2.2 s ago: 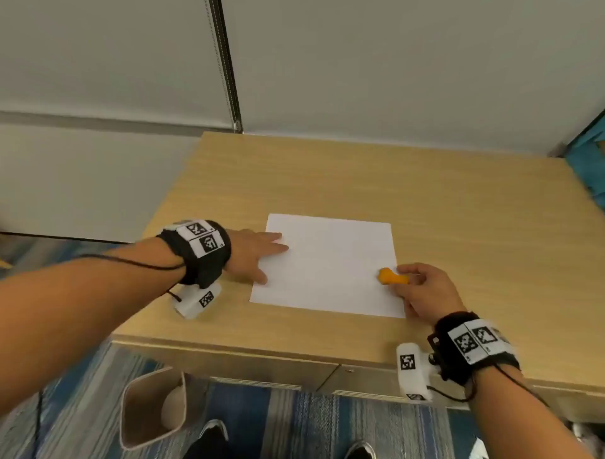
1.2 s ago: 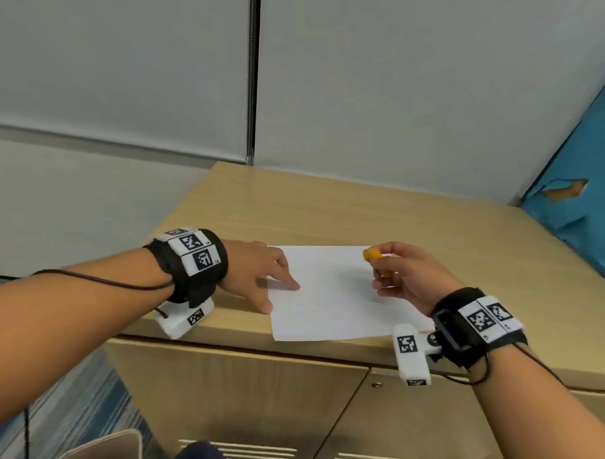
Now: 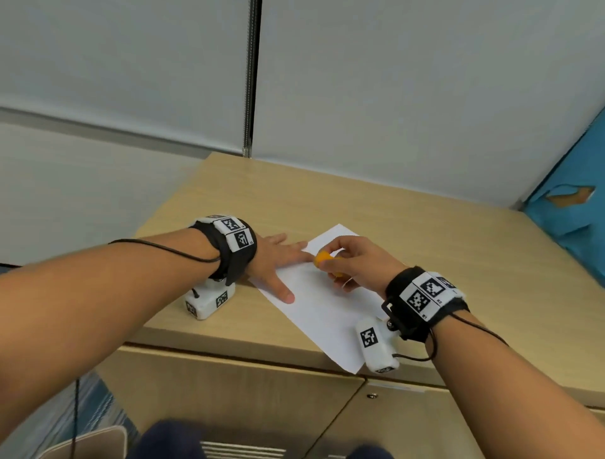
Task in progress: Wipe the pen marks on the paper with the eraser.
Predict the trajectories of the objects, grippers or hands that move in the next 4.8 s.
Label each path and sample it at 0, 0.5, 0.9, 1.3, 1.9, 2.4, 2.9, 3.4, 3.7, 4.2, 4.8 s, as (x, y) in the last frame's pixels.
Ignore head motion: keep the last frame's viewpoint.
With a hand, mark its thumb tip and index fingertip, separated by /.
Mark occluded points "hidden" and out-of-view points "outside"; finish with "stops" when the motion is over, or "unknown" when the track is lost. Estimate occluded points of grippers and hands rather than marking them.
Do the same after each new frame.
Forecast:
orange eraser: (325, 261) (315, 268) (311, 281) (307, 281) (318, 264) (307, 278) (306, 288) (315, 261) (308, 278) (314, 269) (337, 279)
left hand: (292, 303)/(317, 256) (292, 309)/(312, 253) (293, 310)/(311, 254) (293, 309)/(311, 255) (293, 310)/(312, 253) (291, 312)/(310, 258) (293, 313)/(309, 264) (293, 312)/(311, 253) (294, 313)/(309, 261) (292, 313)/(312, 255) (302, 312)/(300, 256)
right hand: (318, 262)/(322, 259) (310, 263)/(315, 263) (303, 283)/(311, 278) (299, 287)/(307, 278) (312, 263)/(324, 261) (299, 283)/(308, 274) (298, 295)/(305, 284) (308, 263)/(318, 259) (299, 283)/(308, 273) (306, 275)/(315, 269) (331, 280)/(337, 275)

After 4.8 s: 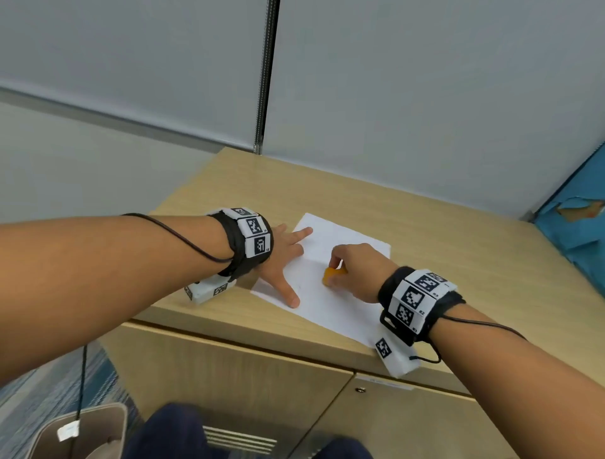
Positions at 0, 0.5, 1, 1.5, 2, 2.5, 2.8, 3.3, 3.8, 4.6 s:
white sheet of paper: (325, 278) (319, 268) (316, 268) (316, 268) (316, 268) (316, 268) (316, 268) (316, 268) (316, 268) (321, 266)
orange eraser: (333, 274) (333, 272) (325, 275) (314, 284) (315, 286) (328, 269) (322, 274) (329, 267) (332, 276) (311, 278)
left hand: (296, 303)/(300, 251) (292, 313)/(321, 253) (292, 314)/(322, 256) (292, 314)/(321, 259) (293, 315)/(321, 258) (293, 315)/(324, 255) (293, 315)/(322, 256) (293, 314)/(324, 254) (291, 314)/(324, 254) (291, 303)/(321, 254)
right hand: (326, 274)/(333, 271) (326, 268)/(341, 268) (317, 275)/(329, 273) (308, 289)/(318, 287) (308, 292)/(317, 285) (323, 270)/(335, 270) (316, 280)/(328, 277) (325, 271)/(337, 271) (324, 286)/(327, 276) (302, 286)/(306, 277)

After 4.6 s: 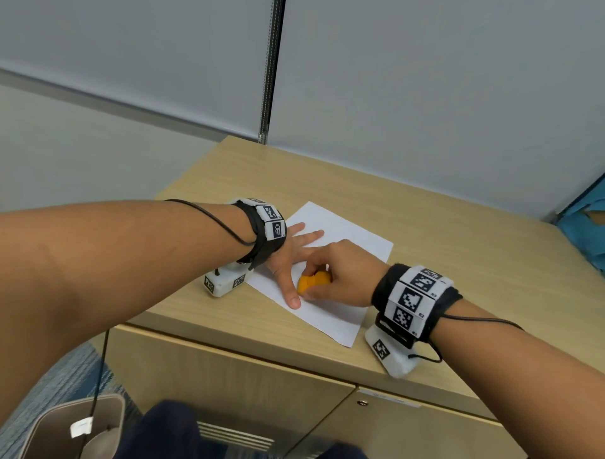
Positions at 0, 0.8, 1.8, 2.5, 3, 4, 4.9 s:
orange eraser: (313, 282) (313, 286) (352, 281) (327, 296) (333, 296) (340, 282) (328, 292)
left hand: (290, 308)/(326, 255) (292, 308)/(326, 258) (308, 316)/(343, 254) (310, 325)/(340, 266) (310, 326)/(342, 264) (308, 327)/(345, 264) (300, 319)/(343, 260)
right hand: (302, 291)/(307, 280) (305, 301)/(307, 287) (342, 286)/(352, 280) (321, 300)/(333, 297) (323, 301)/(333, 295) (331, 287)/(342, 285) (321, 301)/(323, 289)

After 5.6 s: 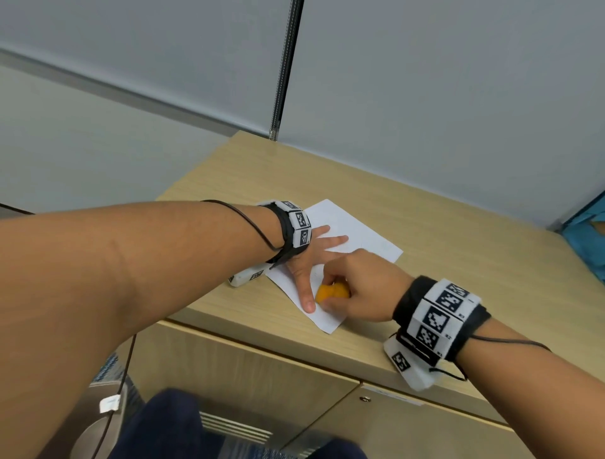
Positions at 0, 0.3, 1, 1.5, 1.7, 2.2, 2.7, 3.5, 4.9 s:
white sheet of paper: (327, 262) (327, 262) (327, 262) (327, 262) (327, 262) (327, 262) (327, 262) (324, 274) (334, 294)
orange eraser: (332, 292) (337, 280) (354, 282) (336, 297) (357, 279) (334, 298) (346, 274) (373, 267) (349, 261)
left hand: (309, 312)/(353, 257) (309, 313)/(350, 257) (307, 310)/(355, 252) (309, 312)/(354, 252) (308, 314)/(354, 254) (309, 312)/(354, 252) (312, 316)/(354, 257) (337, 319)/(349, 254) (286, 286)/(319, 232)
right hand: (324, 300)/(329, 293) (328, 283)/(338, 281) (349, 281)/(364, 284) (330, 300)/(348, 303) (354, 278)/(368, 282) (328, 302)/(342, 303) (341, 275)/(351, 275) (363, 270)/(370, 268) (340, 266)/(343, 259)

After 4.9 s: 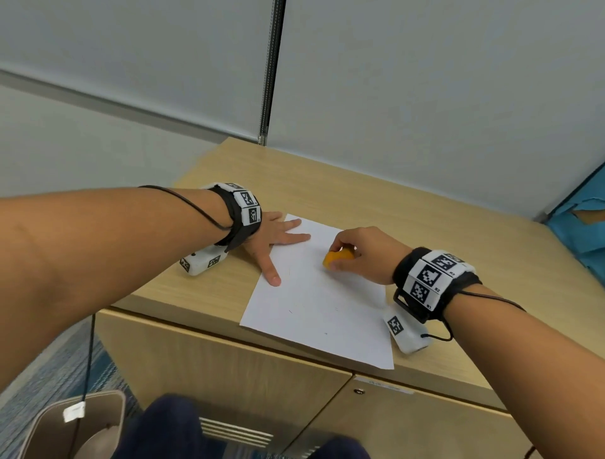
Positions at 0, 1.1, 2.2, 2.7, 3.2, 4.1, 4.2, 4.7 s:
orange eraser: (337, 256) (297, 270) (301, 254) (331, 256) (323, 258) (302, 273) (307, 269) (321, 252)
left hand: (276, 283)/(308, 231) (275, 289)/(306, 235) (274, 289)/(304, 233) (274, 289)/(305, 232) (280, 291)/(316, 238) (284, 293)/(317, 241) stops
right hand: (328, 262)/(332, 255) (289, 281)/(292, 272) (292, 257)/(301, 255) (325, 259)/(336, 262) (316, 259)/(322, 257) (296, 276)/(312, 278) (300, 275)/(313, 275) (317, 253)/(329, 254)

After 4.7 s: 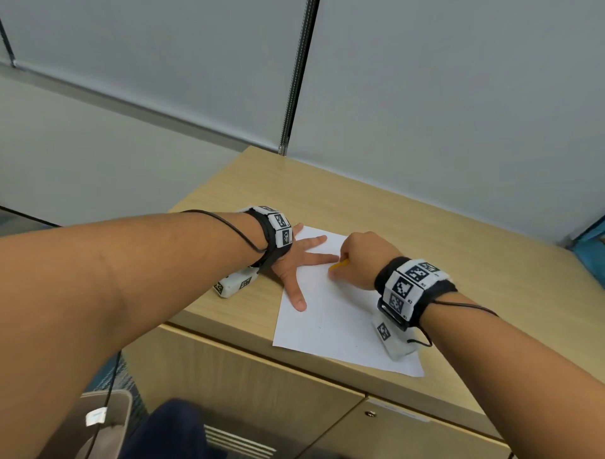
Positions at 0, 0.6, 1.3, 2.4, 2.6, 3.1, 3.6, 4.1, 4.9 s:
white sheet of paper: (344, 298) (344, 298) (344, 298) (316, 297) stops
orange eraser: (338, 267) (318, 290) (333, 272) (328, 270) (335, 254) (333, 258) (329, 262) (327, 273) (336, 253)
right hand: (334, 268)/(347, 270) (307, 298)/(319, 295) (329, 276)/(342, 279) (322, 274)/(323, 268) (327, 259)/(335, 258) (326, 263)/(335, 262) (322, 269)/(332, 268) (320, 280)/(330, 278) (331, 259)/(342, 262)

